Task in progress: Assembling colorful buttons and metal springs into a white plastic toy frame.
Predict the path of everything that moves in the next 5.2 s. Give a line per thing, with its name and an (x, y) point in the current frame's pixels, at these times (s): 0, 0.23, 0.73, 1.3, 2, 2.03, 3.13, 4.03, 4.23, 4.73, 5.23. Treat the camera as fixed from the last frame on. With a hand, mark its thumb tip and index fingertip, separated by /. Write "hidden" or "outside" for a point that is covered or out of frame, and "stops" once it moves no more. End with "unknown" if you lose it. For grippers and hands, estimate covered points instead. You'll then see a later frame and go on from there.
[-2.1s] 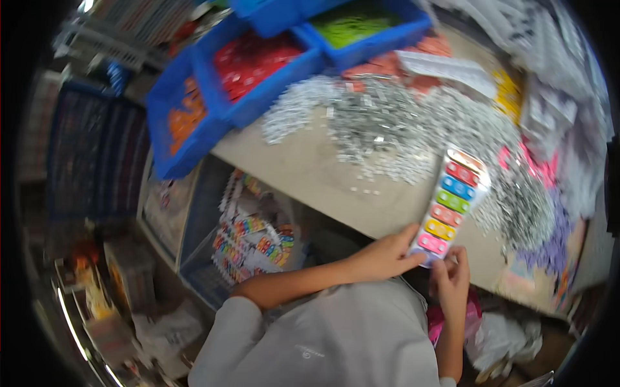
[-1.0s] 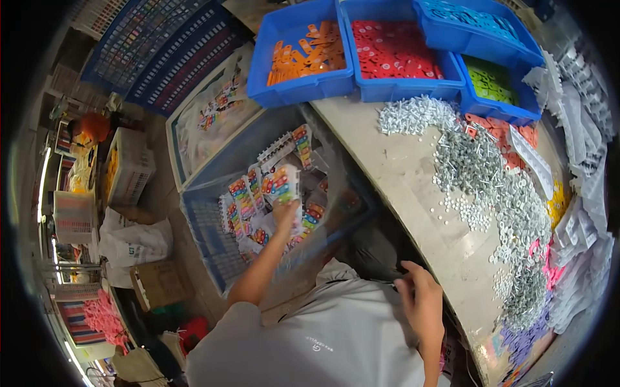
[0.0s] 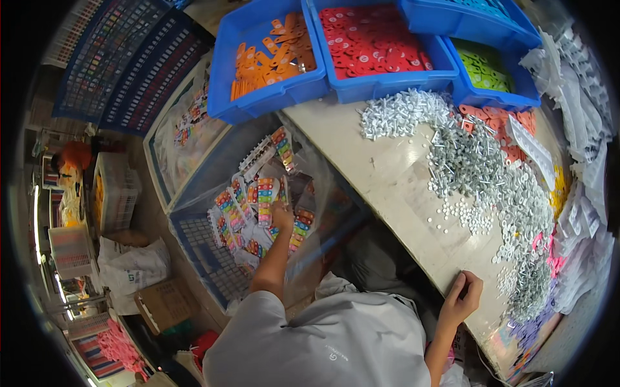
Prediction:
rainbow toy xylophone: (285, 192) (282, 191) (285, 200) (287, 204) hidden hidden hidden hidden hidden hidden hidden
white plastic toy frame: (532, 148) (532, 148) (532, 148) (532, 148) (532, 148) (532, 148) (530, 259) (500, 263) stops
left hand: (294, 204)/(287, 204) (290, 207)/(280, 206) (280, 213)/(279, 213) (283, 204)/(282, 195) (324, 203)/(327, 196) (346, 213)/(349, 207) (442, 226)/(445, 210) (471, 261)/(482, 237) (467, 208)/(475, 202) (457, 204)/(466, 202) (455, 202)/(465, 202)
right hand: (464, 275)/(464, 274) (465, 275)/(465, 274) (466, 276)/(466, 275) (466, 277)/(467, 276) (444, 273)/(448, 273) (449, 273)/(453, 274) (525, 247)/(531, 244) (513, 257)/(515, 256) (514, 256)/(517, 251) (518, 269)/(525, 259) (505, 225)/(510, 225)

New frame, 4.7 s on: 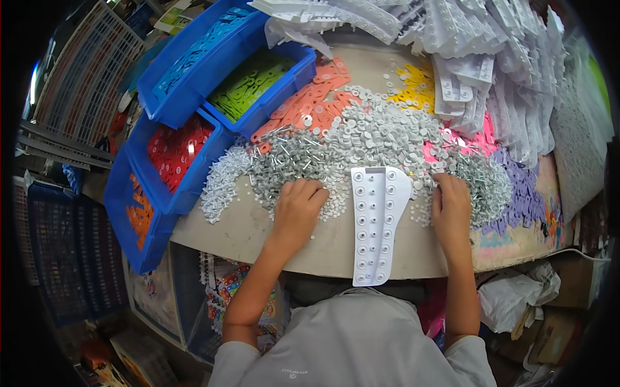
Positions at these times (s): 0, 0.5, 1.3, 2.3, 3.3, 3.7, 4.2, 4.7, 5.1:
left hand: (321, 201)/(327, 194) (316, 203)/(324, 195) (321, 194)/(328, 184) (360, 193)/(360, 186) (315, 189)/(309, 191) (322, 195)/(318, 195) (352, 216)/(350, 209) (373, 217)/(371, 211) (364, 232)/(362, 214)
right hand: (441, 190)/(438, 177) (380, 177)/(385, 171) (437, 189)/(438, 185) (414, 210)/(416, 203) (401, 208)/(402, 201) (438, 193)/(442, 192) (436, 200)/(435, 193) (423, 218)/(421, 212) (385, 236)/(386, 227)

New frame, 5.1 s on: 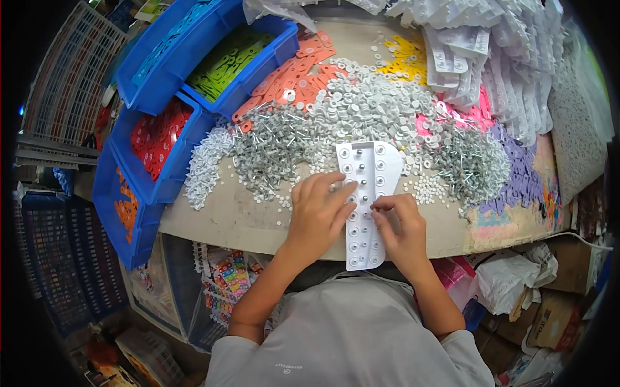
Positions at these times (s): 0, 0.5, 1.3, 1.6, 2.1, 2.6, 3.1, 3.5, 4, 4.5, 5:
left hand: (354, 211)/(351, 192) (365, 270)/(354, 222) (297, 177)/(292, 173) (299, 176)/(295, 173) (346, 218)/(342, 202) (365, 234)/(360, 229) (367, 243)/(368, 238) (365, 243)/(365, 236) (293, 177)/(289, 175) (292, 182)/(290, 179) (358, 248)/(360, 240)
right hand: (378, 215)/(378, 206) (376, 218)/(376, 208) (442, 179)/(442, 175) (428, 175)/(432, 174) (419, 196)/(419, 190) (377, 225)/(374, 216) (384, 225)/(373, 216) (381, 225)/(372, 216) (388, 216)/(380, 209) stops

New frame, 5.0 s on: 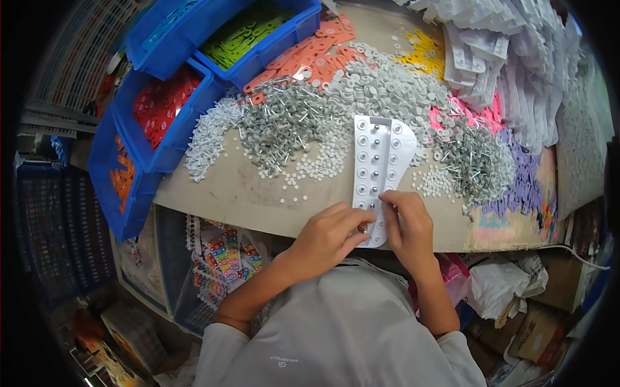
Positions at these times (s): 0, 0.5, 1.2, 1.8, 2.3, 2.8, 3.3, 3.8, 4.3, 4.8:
left hand: (362, 234)/(365, 226) (364, 246)/(367, 238) (337, 150)/(338, 143) (344, 124)/(340, 119) (362, 126)/(361, 119) (366, 127)/(363, 121) (350, 121)/(349, 116) (357, 151)/(358, 146) (366, 141)/(364, 137) (362, 141)/(359, 136)
right hand: (390, 206)/(386, 197) (389, 208)/(387, 196) (416, 168)/(420, 163) (428, 167)/(430, 164) (402, 131)/(404, 128) (402, 130)/(404, 129) (433, 158)/(434, 155) (414, 171)/(419, 166) (401, 146)/(403, 143) (400, 146)/(404, 145)

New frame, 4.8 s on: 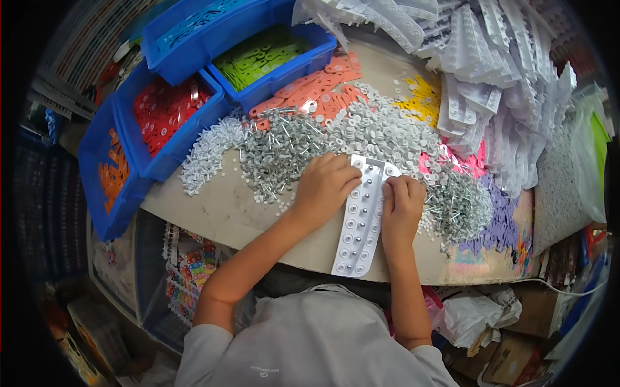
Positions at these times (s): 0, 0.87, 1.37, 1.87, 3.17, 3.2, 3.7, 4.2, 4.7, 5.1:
left hand: (355, 178)/(352, 174) (337, 163)/(334, 157) (355, 196)/(355, 191) (354, 194)/(352, 188) (359, 200)/(356, 194) (358, 200)/(355, 194) (356, 196)/(352, 191) (342, 170)/(341, 164) (340, 174)/(339, 168) (340, 203)/(341, 196)
right hand: (389, 186)/(392, 186) (408, 209)/(411, 204) (410, 204)/(412, 197) (422, 211)/(422, 207) (386, 202)/(390, 198) (386, 202)/(390, 199) (384, 200)/(387, 198) (385, 201)/(388, 199) (394, 202)/(393, 197) (397, 213)/(400, 208)

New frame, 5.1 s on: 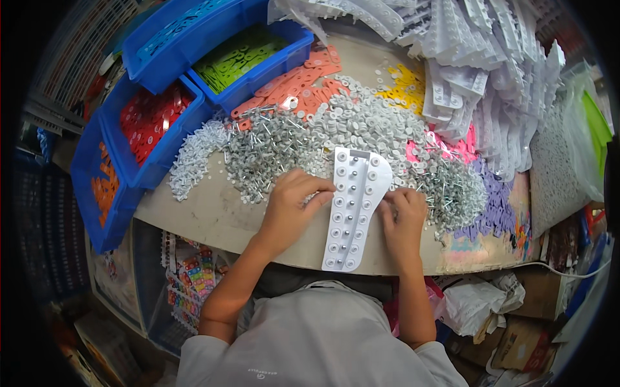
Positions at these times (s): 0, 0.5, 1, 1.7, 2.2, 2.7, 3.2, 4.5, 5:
left hand: (326, 198)/(327, 191) (341, 203)/(339, 198) (337, 198)/(334, 192) (326, 171)/(328, 161) (338, 219)/(338, 214) (336, 217)/(333, 210) (328, 154)/(326, 151) (314, 218)/(307, 214) (318, 228)/(310, 225)
right hand: (387, 204)/(390, 199) (376, 208)/(380, 203) (369, 208)/(371, 202) (395, 191)/(397, 186) (379, 218)/(380, 213) (366, 222)/(368, 216) (396, 199)/(399, 194) (379, 228)/(380, 226) (377, 234)/(379, 232)

